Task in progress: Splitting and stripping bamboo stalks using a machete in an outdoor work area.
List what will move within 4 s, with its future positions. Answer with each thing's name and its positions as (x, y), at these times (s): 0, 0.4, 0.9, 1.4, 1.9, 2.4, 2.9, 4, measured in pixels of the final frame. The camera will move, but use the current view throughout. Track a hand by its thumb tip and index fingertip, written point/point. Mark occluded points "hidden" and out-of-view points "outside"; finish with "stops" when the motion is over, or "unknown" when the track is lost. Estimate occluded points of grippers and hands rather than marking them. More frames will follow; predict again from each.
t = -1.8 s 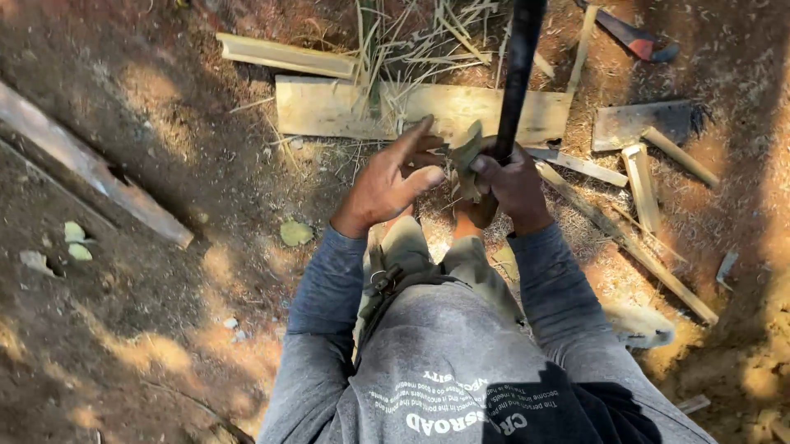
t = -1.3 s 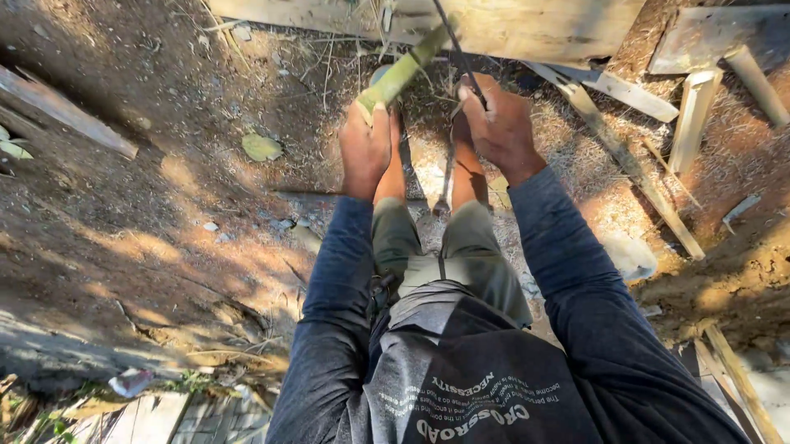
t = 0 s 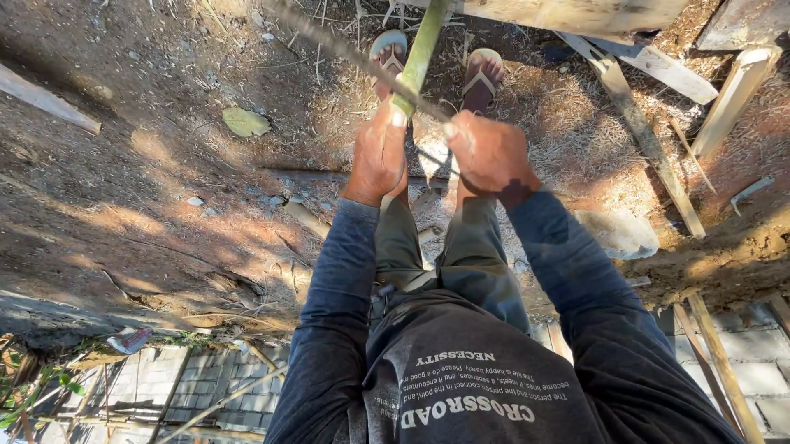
machete with dark blade: (368, 68) (440, 55) (373, 67) (436, 48) (574, 95) (538, 60) (527, 77) (508, 27)
green split bamboo strip: (420, 55) (424, 52) (410, 41) (418, 40) outside hidden hidden hidden
left hand: (400, 122)/(404, 101) (398, 123)/(404, 97) (397, 120)/(400, 107) (380, 135)/(394, 116) (458, 33)/outside outside unknown
right hand: (448, 130)/(455, 132) (472, 111)/(476, 115) (446, 138)/(450, 136) (466, 134)/(469, 127) (568, 164)/(547, 182) (545, 138)/(527, 158) (535, 134)/(521, 153) (469, 80)/(476, 59)

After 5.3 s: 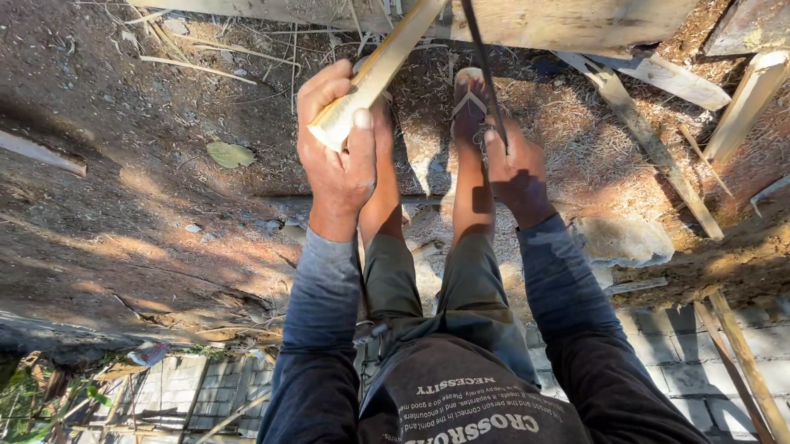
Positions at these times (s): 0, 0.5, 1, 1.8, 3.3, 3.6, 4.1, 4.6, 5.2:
machete with dark blade: (484, 68) (335, 65) (372, 62) hidden (300, 37) (400, 34) (373, 28) (463, 45) (465, 39)
green split bamboo strip: (377, 72) (366, 82) (379, 76) (364, 63) (357, 53) (374, 64) (347, 56) (363, 68) (364, 34)
left hand: (378, 124)/(356, 87) (348, 125)/(323, 107) (330, 137)/(330, 100) (318, 116)/(348, 78) (296, 115)/(327, 57) (350, 103)/(356, 53) (313, 95)/(336, 34) (313, 113)/(341, 51) (293, 119)/(319, 58)
right hand: (490, 133)/(492, 119) (420, 140)/(430, 133) (425, 130)/(437, 131) (448, 89)/(450, 93) (458, 89)/(465, 95) (465, 94)/(467, 107) (477, 109)/(483, 104) (497, 103)/(501, 113) (495, 138)/(494, 149)

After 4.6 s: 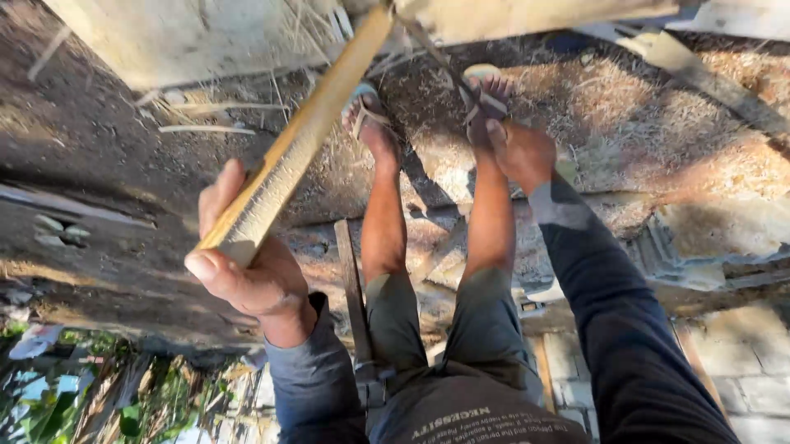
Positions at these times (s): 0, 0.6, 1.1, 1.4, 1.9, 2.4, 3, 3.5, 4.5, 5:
machete with dark blade: (438, 59) (440, 51) (466, 90) (432, 156) (421, 89) (389, 119) (371, 69) (352, 78) (425, 71) (428, 83)
green split bamboo strip: (302, 133) (279, 124) (271, 173) (374, 211) (382, 168) (342, 183) (261, 173) (284, 151) (289, 162) (299, 159)
left hand: (173, 257)/(224, 163) (176, 249)/(217, 165) (210, 215)/(179, 158) (239, 60)/(266, 63) (378, 296)/(380, 261) (310, 288)/(289, 257) (216, 252)/(216, 236) (222, 240)/(221, 225) (229, 238)/(226, 225) (256, 251)/(252, 235)
right hand: (485, 116)/(497, 122) (491, 153)/(497, 161) (485, 181)/(492, 172) (427, 234)/(424, 199) (392, 149)/(392, 149) (380, 151)/(387, 167) (405, 128)/(426, 124) (401, 120)/(421, 127) (463, 131)/(476, 128) (483, 152)/(491, 155)

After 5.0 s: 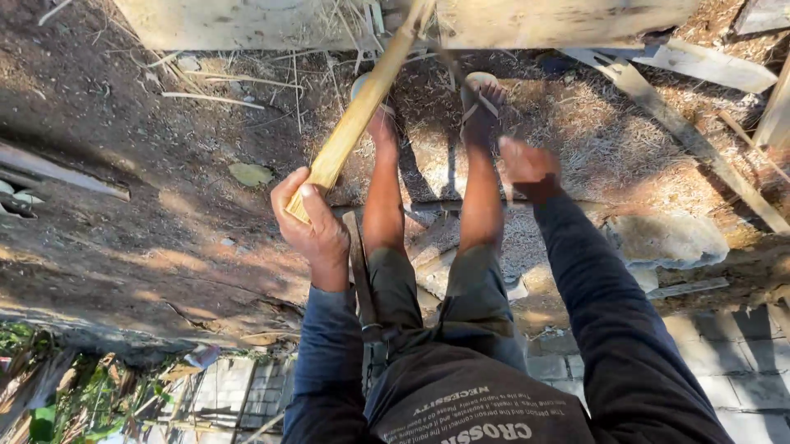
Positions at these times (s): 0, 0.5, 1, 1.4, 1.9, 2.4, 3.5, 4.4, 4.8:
machete with dark blade: (459, 76) (494, 88) (379, 256) (393, 337) (529, 402) (776, 371) outside outside outside
green split bamboo strip: (360, 111) (395, 130) (418, 218) outside outside outside outside outside outside
left hand: (305, 195)/(301, 182) (376, 204)/(383, 187) (389, 275)/(410, 290) outside outside outside outside outside outside
right hand: (504, 143)/(507, 150) (528, 182)/(521, 188) (496, 331)/(506, 299) (545, 418)/(603, 358) outside/(699, 431) outside outside outside outside

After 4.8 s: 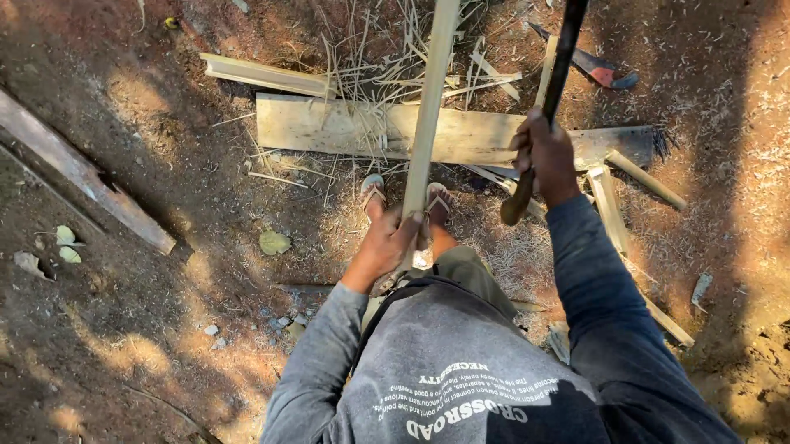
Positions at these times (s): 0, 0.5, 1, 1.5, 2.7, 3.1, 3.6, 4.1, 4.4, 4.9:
machete with dark blade: (555, 84) (504, 111) (567, 93) (417, 117) (401, 150) (511, 62) (535, 64) (527, 101) (470, 107) (438, 115)
green split bamboo strip: (427, 123) (459, 149) (397, 133) (458, 124) (430, 153) (447, 162) (425, 169) (452, 166) (431, 150) (404, 124)
left hand: (418, 218)/(422, 224) (417, 147)/(406, 98) (396, 179)/(394, 181) (430, 205)/(428, 184) (417, 206)/(421, 208) (417, 237)/(422, 236) (401, 230)/(417, 216) (403, 244)/(414, 229) (427, 160)/(420, 124) (377, 137)/(383, 139)
right hand: (540, 109)/(526, 130) (486, 171)/(480, 156) (553, 144)/(554, 147) (489, 164)/(515, 169) (482, 181)/(508, 174) (538, 109)/(562, 126) (556, 105)/(564, 133) (501, 115)/(485, 108) (446, 152)/(444, 141) (434, 131)/(436, 138)

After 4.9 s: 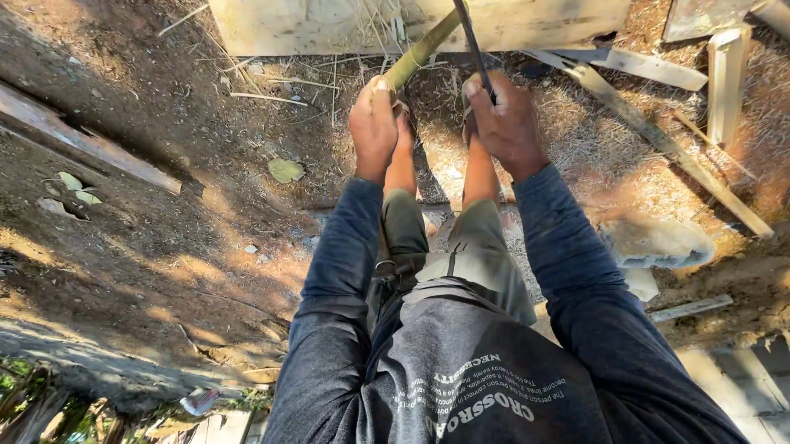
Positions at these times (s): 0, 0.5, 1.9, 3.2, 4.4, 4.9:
machete with dark blade: (475, 52) (412, 43) (424, 41) (555, 148) (512, 127) (518, 129)
green split bamboo strip: (420, 52) (431, 40) (429, 39) outside hidden hidden
left hand: (380, 84)/(389, 78) (408, 72)/(415, 58) (396, 82)/(414, 79) outside (342, 35)/(343, 34) unknown
right hand: (470, 86)/(471, 91) (446, 96)/(448, 97) (450, 98)/(456, 107) (558, 188)/(544, 209) (511, 164)/(510, 162) (513, 172)/(511, 174)

